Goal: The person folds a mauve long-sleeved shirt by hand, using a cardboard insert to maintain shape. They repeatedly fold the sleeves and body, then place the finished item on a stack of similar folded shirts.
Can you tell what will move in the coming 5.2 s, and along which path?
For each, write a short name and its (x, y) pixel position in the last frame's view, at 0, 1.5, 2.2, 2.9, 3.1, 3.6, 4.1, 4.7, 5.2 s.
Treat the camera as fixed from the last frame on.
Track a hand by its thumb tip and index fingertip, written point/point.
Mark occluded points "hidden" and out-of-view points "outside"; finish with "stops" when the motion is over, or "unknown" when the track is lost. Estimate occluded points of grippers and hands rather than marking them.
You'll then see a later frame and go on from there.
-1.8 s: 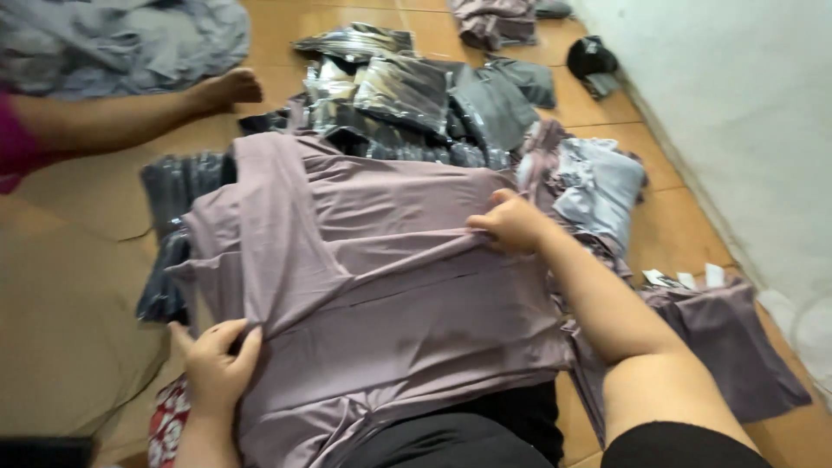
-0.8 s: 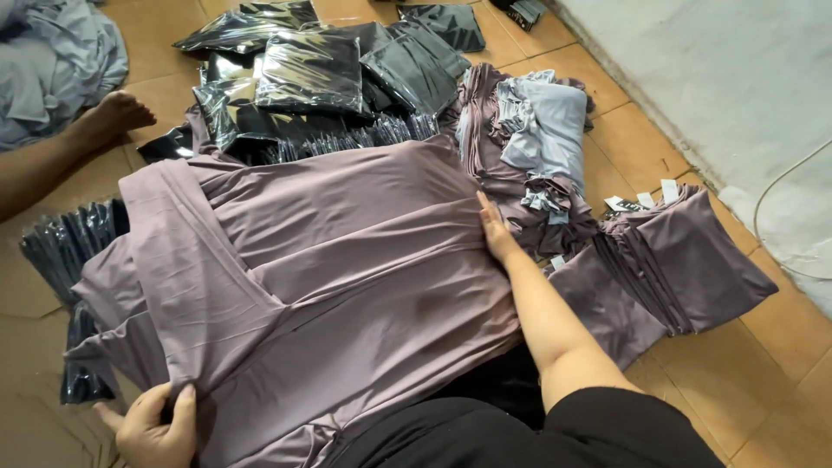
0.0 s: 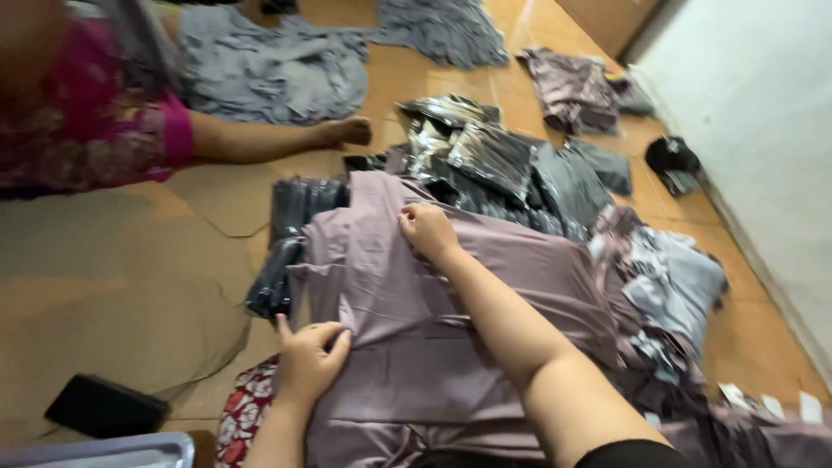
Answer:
mauve long-sleeved shirt: (422, 306) (459, 351) (455, 330) (455, 323) (444, 321) (447, 320) (454, 319) (452, 318) (444, 320)
left hand: (349, 337)/(347, 333) (336, 349)/(343, 348) (472, 390)/(484, 330) stops
right hand: (402, 218)/(403, 216) (672, 387)/(668, 385) (619, 333)/(616, 338) (579, 330)/(579, 305) (605, 331)/(600, 311) (621, 335)/(616, 324) (623, 352)/(626, 331) (590, 340)/(604, 320) (605, 343)/(607, 331)

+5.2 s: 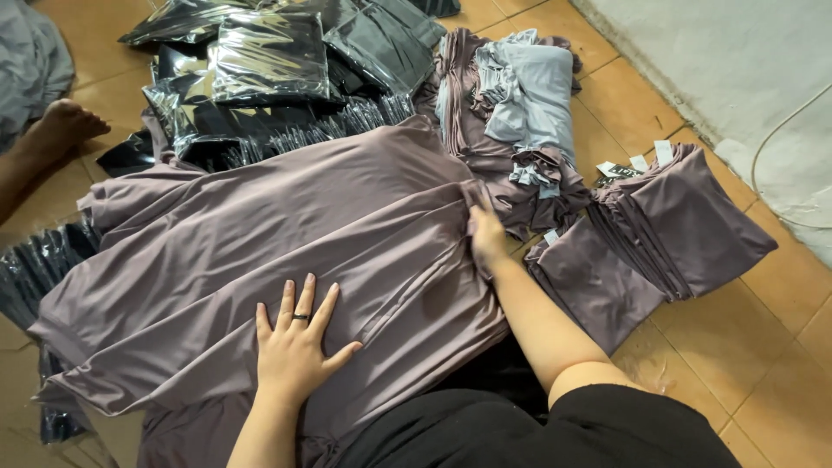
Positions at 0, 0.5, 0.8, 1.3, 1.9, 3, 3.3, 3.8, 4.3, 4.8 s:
mauve long-sleeved shirt: (299, 296) (296, 299) (297, 296) (299, 298) (303, 301) (230, 401) (227, 393) (234, 385) (310, 307) (299, 304)
left hand: (358, 346)/(335, 288) (358, 347)/(335, 289) (358, 347)/(335, 289) (358, 348)/(335, 291) (423, 273)/(419, 234) (122, 428)/(109, 390) (125, 450)/(71, 420) (125, 467)/(77, 429) (236, 348)/(210, 313) (309, 304)/(289, 270)
right hand: (475, 209)/(473, 194) (432, 226)/(438, 198) (479, 215)/(475, 191) (465, 242)/(460, 227) (446, 252)/(450, 213) (364, 339)/(346, 318) (353, 298)/(340, 286) (322, 324)/(319, 305) (392, 260)/(400, 221) (332, 274)/(314, 240)

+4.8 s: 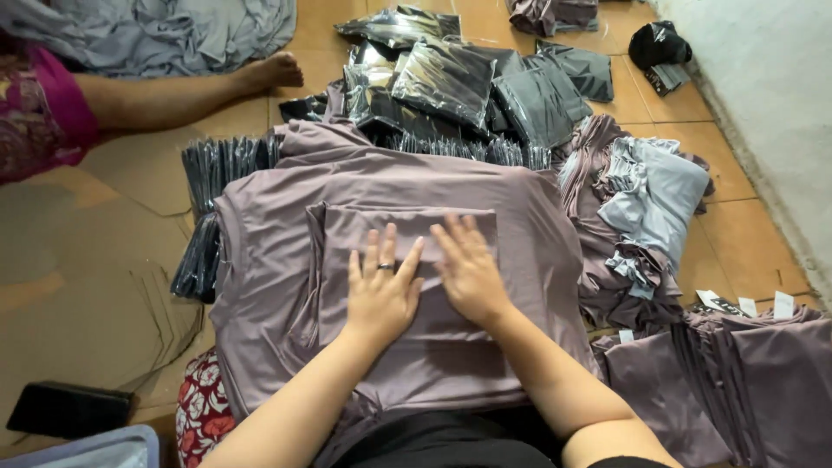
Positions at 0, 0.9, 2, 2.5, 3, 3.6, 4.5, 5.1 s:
mauve long-sleeved shirt: (410, 273) (404, 281) (508, 251) (722, 370) (663, 371) stops
left hand: (414, 278)/(413, 242) (349, 249)/(336, 210) (290, 248)/(283, 218) unknown
right hand: (440, 263)/(439, 229) (500, 290)/(525, 252) (562, 295)/(560, 282) (714, 426)/(714, 431) (686, 448)/(721, 465) (459, 230)/(466, 196) (467, 230)/(473, 197) (465, 231)/(471, 196)

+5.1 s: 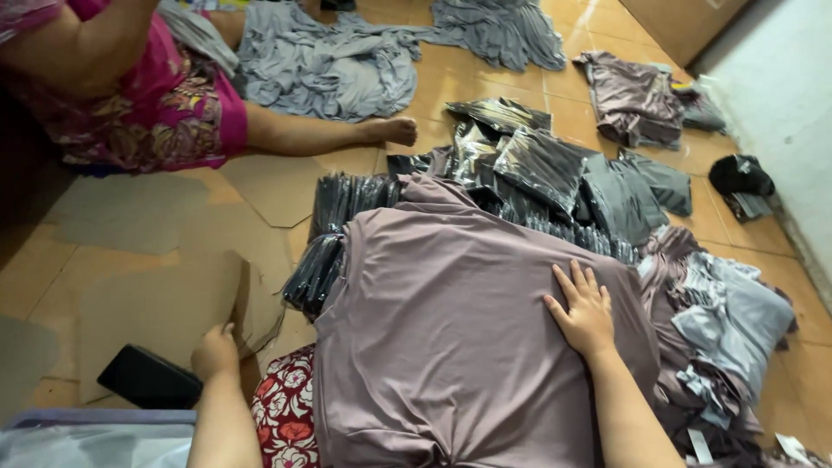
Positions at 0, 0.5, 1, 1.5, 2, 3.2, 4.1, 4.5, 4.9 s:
mauve long-sleeved shirt: (462, 325) (462, 325) (462, 325) (472, 354) (476, 360) (473, 375) (480, 329) (466, 326) (461, 328)
brown cardboard insert: (169, 312) (273, 251) (441, 372) (423, 288) (423, 292) (478, 270) stops
left hand: (226, 326)/(227, 330) (233, 348)/(247, 337) (330, 377)/(340, 363) (324, 406)/(311, 416) (318, 400)/(321, 415) outside/(328, 463) (392, 197)/(403, 191) (386, 277)/(381, 249) (366, 258)/(360, 257)
right hand: (547, 297)/(555, 267) (536, 311)/(574, 274) (546, 373)/(544, 372) (450, 365)/(432, 352) (444, 368)/(423, 353) (450, 439)/(424, 425) (691, 384)/(680, 366) (645, 380)/(644, 370) (655, 343)/(658, 343)

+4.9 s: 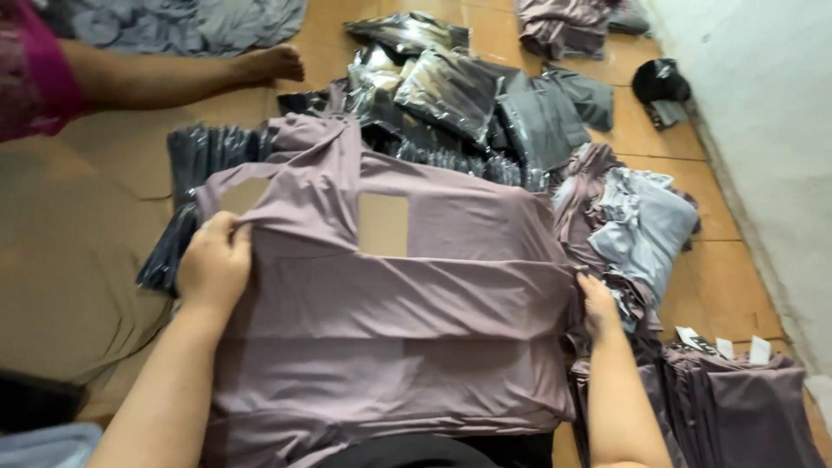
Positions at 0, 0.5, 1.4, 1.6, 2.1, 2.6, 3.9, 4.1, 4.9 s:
mauve long-sleeved shirt: (397, 279) (393, 281) (384, 285) (385, 281) (393, 309) (384, 328) (370, 304) stops
brown cardboard insert: (380, 225) (380, 225) (380, 225) (380, 225) (371, 269) (375, 305) (384, 305) stops
left hand: (248, 231)/(242, 230) (228, 284)/(215, 303) (269, 340)/(295, 291) (265, 341)/(299, 287) (265, 372)/(289, 325) (315, 400)/(313, 350) (309, 333)/(269, 253) (300, 327)/(265, 253) (262, 299)/(272, 291)
right hand: (579, 270)/(583, 268) (580, 304)/(577, 305) (551, 348)/(548, 307) (555, 344)/(545, 308) (605, 368)/(586, 340) (568, 342)/(552, 316) (369, 175)/(376, 158) (432, 132)/(455, 101) (582, 121)/(575, 112)

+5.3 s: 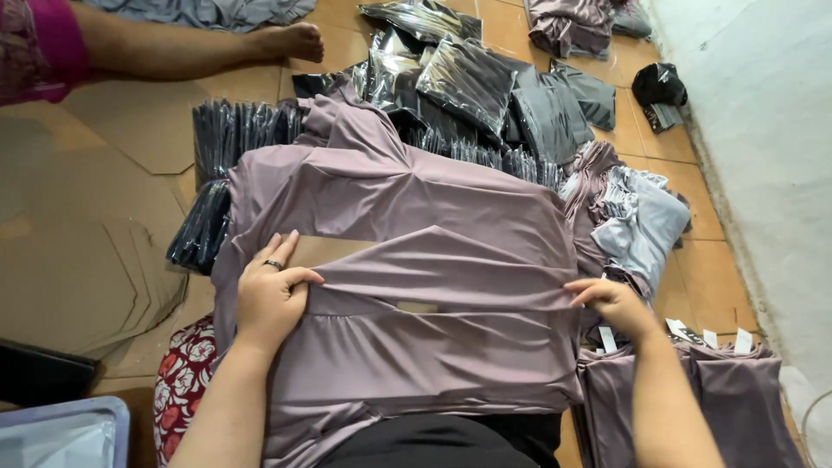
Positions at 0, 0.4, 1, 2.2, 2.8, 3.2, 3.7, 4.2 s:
mauve long-sleeved shirt: (410, 279) (412, 274) (406, 265) (402, 264) (409, 270) (415, 266) (427, 263) (420, 251)
left hand: (302, 275)/(318, 281) (331, 261)/(321, 261) (373, 259)/(362, 237) (378, 258)/(373, 242) (328, 201)/(324, 182) (332, 165)/(323, 175) (332, 145)/(304, 161) (327, 135)/(322, 135)
right hand: (599, 302)/(574, 300) (501, 258)/(485, 247) (419, 246)/(416, 239) (420, 251)/(411, 245) (418, 250)/(408, 243) (417, 255)/(407, 246) (420, 254)/(411, 240) (408, 253)/(425, 213)

